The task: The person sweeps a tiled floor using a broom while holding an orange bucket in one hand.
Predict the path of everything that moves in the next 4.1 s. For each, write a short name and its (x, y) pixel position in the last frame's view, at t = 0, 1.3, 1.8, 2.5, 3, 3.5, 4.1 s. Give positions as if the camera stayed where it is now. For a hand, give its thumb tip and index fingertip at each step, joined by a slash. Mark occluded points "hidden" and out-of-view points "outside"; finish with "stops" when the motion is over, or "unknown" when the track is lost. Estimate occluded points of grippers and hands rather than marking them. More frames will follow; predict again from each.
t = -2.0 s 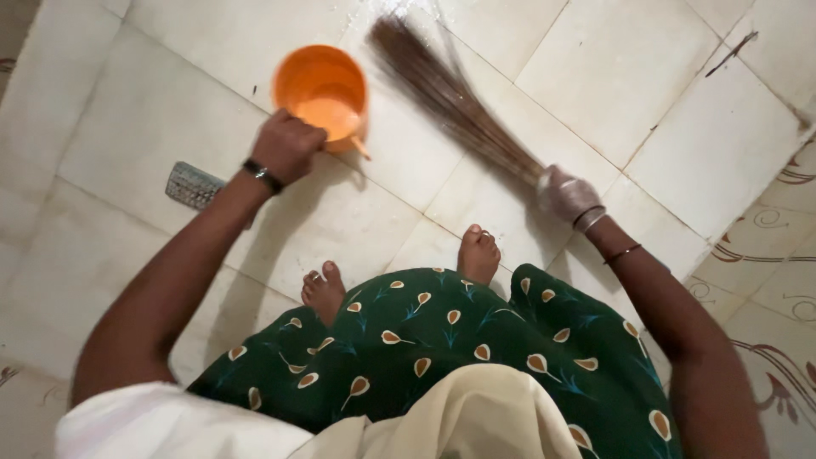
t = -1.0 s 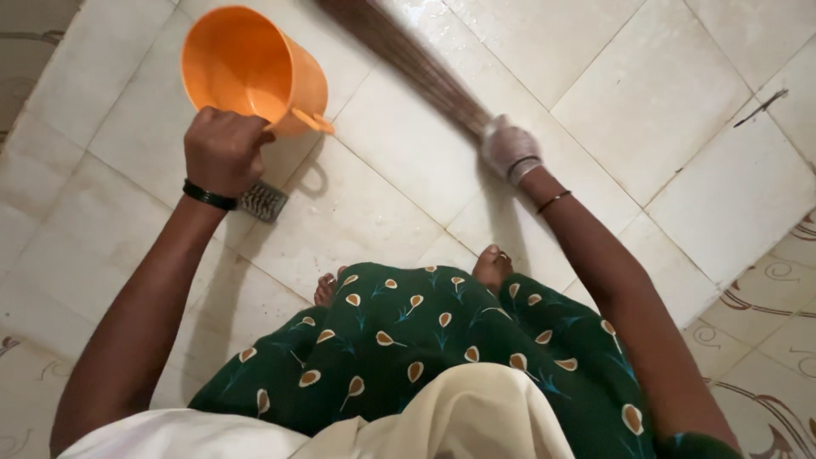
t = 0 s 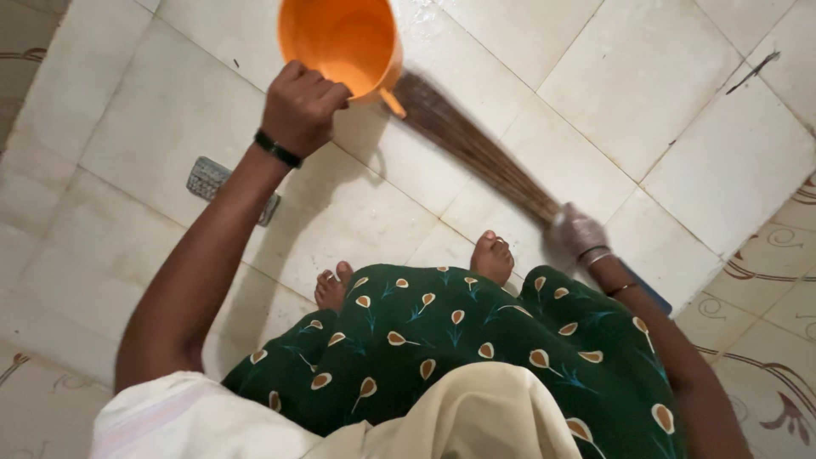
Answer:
orange plastic mug: (340, 45) (327, 64) (328, 45) (309, 42) (306, 40) (317, 49) (304, 60)
stick broom with blue handle: (495, 163) (530, 92) (510, 132) (501, 85) (542, 61) (485, 70) (447, 144)
left hand: (338, 95)/(334, 104) (340, 118)/(333, 121) (323, 104)/(318, 107) (304, 100)/(303, 98) (296, 99)/(295, 100) (303, 104)/(302, 105) (290, 110)/(290, 115)
right hand: (558, 223)/(567, 216) (560, 166)/(574, 158) (575, 183)/(586, 173) (534, 156)/(540, 157) (547, 134)/(557, 133) (520, 136)/(532, 137) (500, 199)/(509, 185)

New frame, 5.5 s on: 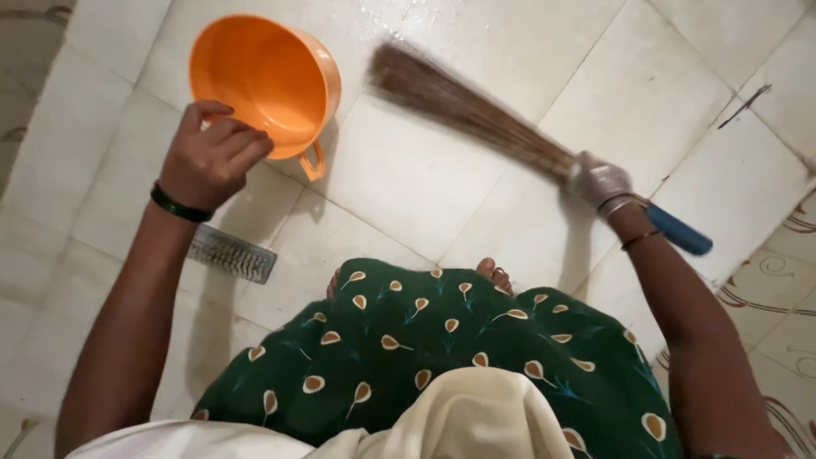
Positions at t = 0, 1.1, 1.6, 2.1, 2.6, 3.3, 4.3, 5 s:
orange plastic mug: (264, 87) (265, 121) (272, 117) (277, 109) (276, 111) (299, 79) (290, 49) (316, 45)
stick broom with blue handle: (504, 129) (402, 90) (415, 105) (472, 141) (460, 146) (483, 81) (479, 97) (468, 79)
left hand: (253, 140)/(262, 144) (260, 170)/(264, 171) (261, 167)/(269, 169) (265, 157)/(272, 160) (266, 157)/(273, 161) (273, 131)/(275, 133) (267, 94)/(273, 100) (286, 85)/(289, 89)
right hand: (571, 178)/(581, 166) (470, 129)/(479, 129) (497, 150)/(505, 149) (531, 204)/(544, 196) (518, 214)/(530, 199) (526, 157)/(538, 147) (510, 177)/(523, 170) (484, 164)/(496, 157)

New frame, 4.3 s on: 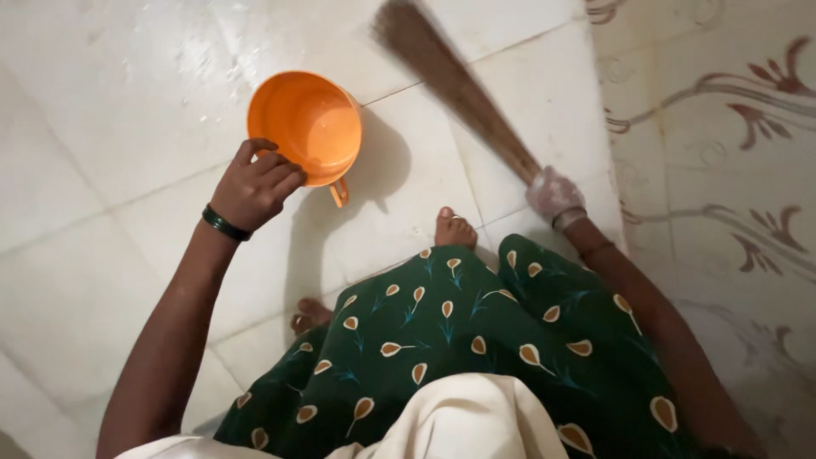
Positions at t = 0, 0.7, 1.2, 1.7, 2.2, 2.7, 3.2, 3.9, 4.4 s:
orange plastic mug: (305, 128) (326, 117) (328, 112) (333, 113) (323, 111) (315, 120) (316, 128) (318, 128) (331, 130)
stick broom with blue handle: (485, 117) (471, 103) (474, 84) (496, 80) (524, 106) (517, 77) (492, 62) (458, 38) (461, 46)
left hand: (292, 170)/(297, 174) (306, 158)/(309, 160) (305, 154)/(310, 156) (310, 154)/(315, 158) (306, 151)/(310, 155) (296, 159)/(302, 162) (302, 169)/(306, 171) (306, 171)/(314, 167) (318, 171)/(321, 169)
right hand: (530, 188)/(542, 179) (503, 180)/(513, 170) (497, 150)/(502, 149) (514, 160)/(521, 151) (542, 187)/(544, 185) (536, 148)/(545, 145) (527, 135)/(538, 130) (484, 103)/(494, 98) (485, 110)/(496, 107)

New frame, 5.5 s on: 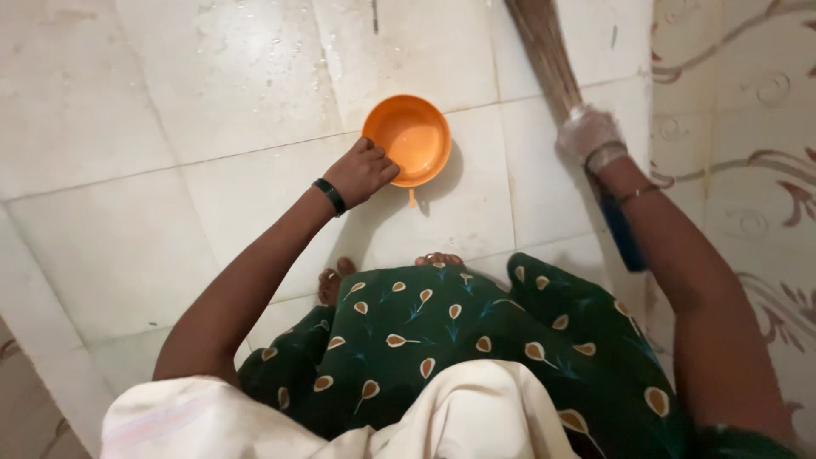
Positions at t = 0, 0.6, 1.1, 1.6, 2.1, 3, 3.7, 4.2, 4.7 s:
orange plastic mug: (407, 140) (320, 123) (309, 116) (315, 118) (321, 124) (261, 167) (267, 169) (278, 152) (279, 130)
stick broom with blue handle: (553, 61) (556, 82) (543, 114) (547, 109) (521, 123) (512, 223) (512, 148) (551, 173) (512, 217)
left hand: (381, 175)/(386, 173) (314, 167)/(317, 170) (305, 161)/(309, 164) (309, 162)/(312, 163) (311, 164)/(312, 170) (264, 205)/(257, 208) (269, 207)/(261, 210) (283, 196)/(278, 197) (277, 175)/(275, 178)
right hand: (567, 128)/(577, 122) (577, 156)/(591, 149) (568, 183)/(577, 180) (560, 168)/(569, 169) (567, 182)/(577, 180) (580, 248)/(590, 243) (564, 202)/(577, 199) (602, 237)/(620, 224) (552, 281)/(566, 275)

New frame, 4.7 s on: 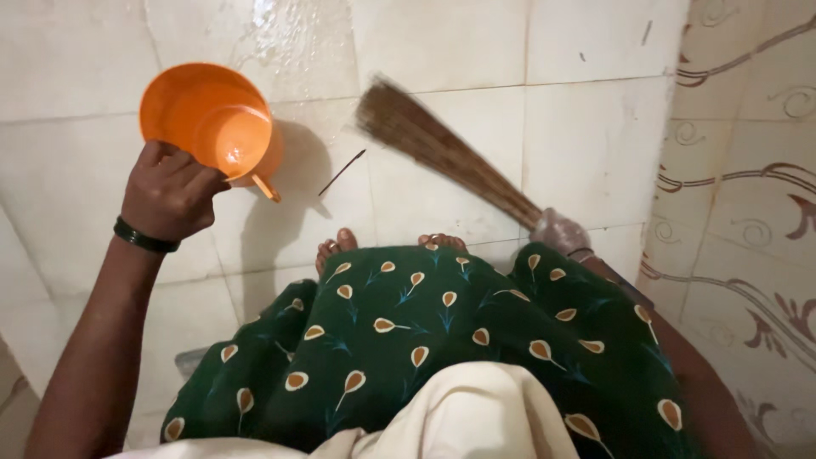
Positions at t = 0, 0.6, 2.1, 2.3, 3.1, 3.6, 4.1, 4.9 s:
orange plastic mug: (210, 124) (218, 91) (220, 100) (212, 97) (282, 108) (310, 142) (278, 109) (255, 110)
stick broom with blue handle: (482, 179) (459, 176) (472, 178) (482, 177) (478, 144) (450, 153) (460, 184) (467, 193)
left hand: (220, 174)/(219, 177) (227, 150)/(226, 148) (224, 157)/(225, 158) (216, 153)/(219, 154) (261, 132)/(255, 146) (279, 169)/(291, 173) (249, 153)/(249, 161) (239, 150)/(237, 159)
right hand: (532, 235)/(544, 227) (511, 238)/(520, 228) (510, 248)/(516, 240) (531, 228)/(543, 220) (503, 192)/(516, 180) (469, 218)/(481, 208) (494, 254)/(506, 244) (503, 269)/(508, 267)

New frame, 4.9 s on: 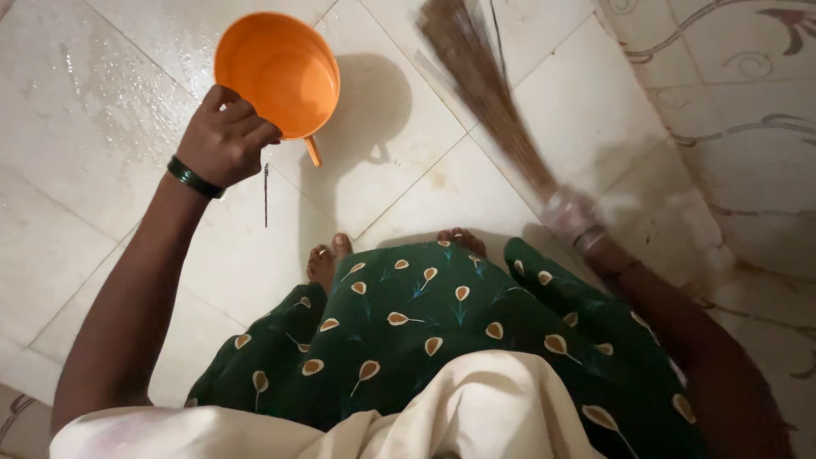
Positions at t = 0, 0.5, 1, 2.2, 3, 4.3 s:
orange plastic mug: (277, 77) (283, 84) (278, 100) (221, 77) (228, 83) (243, 85)
stick broom with blue handle: (507, 131) (465, 124) (488, 117) (496, 118) (445, 115) (491, 112)
left hand: (271, 124)/(271, 132) (269, 135)/(274, 140) (265, 148)/(272, 154) (227, 136)/(228, 138) (232, 138)/(232, 141) (240, 139)/(245, 145)
right hand: (562, 204)/(567, 201) (536, 190)/(539, 189) (561, 171)/(564, 167) (561, 136)/(566, 132) (523, 179)/(524, 175) (542, 169)/(549, 164)

